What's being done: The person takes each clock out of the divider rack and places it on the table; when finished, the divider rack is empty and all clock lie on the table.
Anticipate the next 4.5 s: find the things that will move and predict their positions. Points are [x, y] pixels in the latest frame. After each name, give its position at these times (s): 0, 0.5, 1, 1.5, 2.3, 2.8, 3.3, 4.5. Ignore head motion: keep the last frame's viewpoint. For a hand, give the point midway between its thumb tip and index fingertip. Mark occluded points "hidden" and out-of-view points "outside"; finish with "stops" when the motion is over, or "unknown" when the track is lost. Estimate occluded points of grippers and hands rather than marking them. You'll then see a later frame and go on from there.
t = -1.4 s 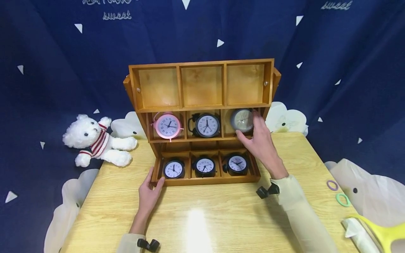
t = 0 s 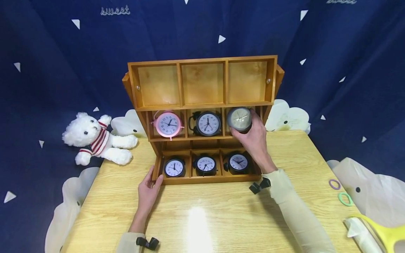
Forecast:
light blue round alarm clock: [240, 119] [239, 119] [239, 119] [243, 119] [251, 124] [260, 130] [285, 138] [276, 139]
right hand: [241, 119] [240, 119] [241, 120] [244, 120] [253, 124] [262, 130] [285, 138] [276, 139]

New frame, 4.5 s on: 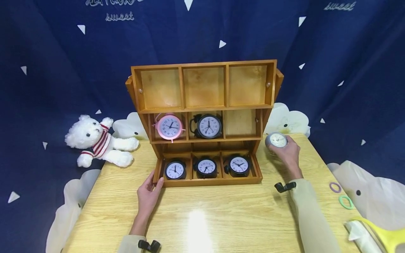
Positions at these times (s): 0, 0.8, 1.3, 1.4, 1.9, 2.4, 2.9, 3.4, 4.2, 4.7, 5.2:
light blue round alarm clock: [277, 141] [267, 139] stops
right hand: [276, 142] [268, 141] [267, 140] [267, 140] [268, 140] [275, 137] [279, 137] [277, 137] [253, 138] [230, 135] [220, 129]

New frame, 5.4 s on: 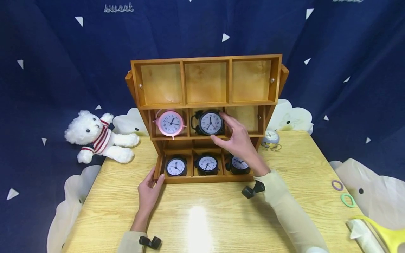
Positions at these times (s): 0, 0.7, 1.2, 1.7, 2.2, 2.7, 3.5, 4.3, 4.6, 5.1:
black twin-bell alarm clock: [211, 123] [210, 123] [210, 122] [209, 123] [210, 123] [209, 124] [210, 126] [212, 131] [213, 133] [219, 137]
right hand: [217, 125] [211, 122] [210, 121] [210, 122] [209, 124] [209, 122] [211, 126] [212, 131] [213, 134] [219, 137]

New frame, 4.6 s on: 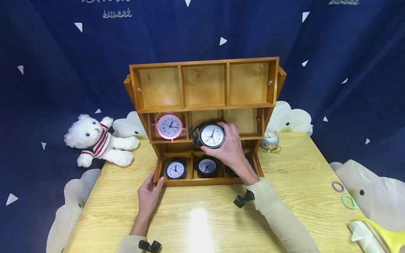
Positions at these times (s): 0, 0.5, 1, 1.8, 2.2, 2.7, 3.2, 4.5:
black twin-bell alarm clock: [212, 136] [219, 140] [235, 140] [278, 140] [300, 139] [301, 136] [304, 136] [293, 142]
right hand: [211, 136] [218, 139] [235, 139] [278, 141] [298, 138] [301, 134] [304, 134] [295, 141]

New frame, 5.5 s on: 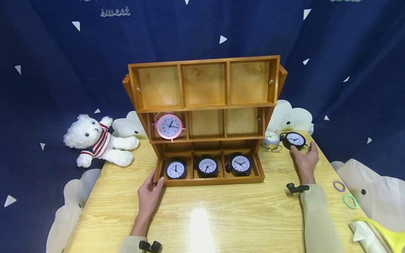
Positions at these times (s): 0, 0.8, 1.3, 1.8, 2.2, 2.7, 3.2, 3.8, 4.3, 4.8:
black twin-bell alarm clock: [240, 164] [240, 164] [240, 164] [240, 164] [241, 164] [240, 164] [241, 161] [247, 158] [261, 160] [278, 163]
right hand: [304, 143] [281, 156] [264, 161] [246, 164] [245, 164] [244, 166] [244, 163] [249, 159] [263, 161] [280, 164]

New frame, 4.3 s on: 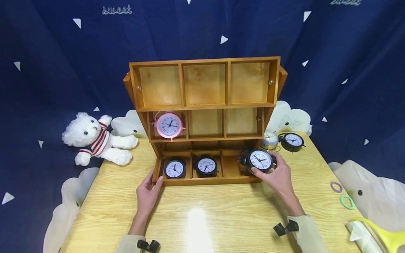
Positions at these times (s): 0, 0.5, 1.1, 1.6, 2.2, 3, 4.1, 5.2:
black twin-bell alarm clock: [260, 160] [277, 163] [298, 164] [307, 164] [310, 164] stops
right hand: [262, 161] [278, 164] [300, 163] [310, 164] [312, 163] [315, 162] [308, 152] [241, 159]

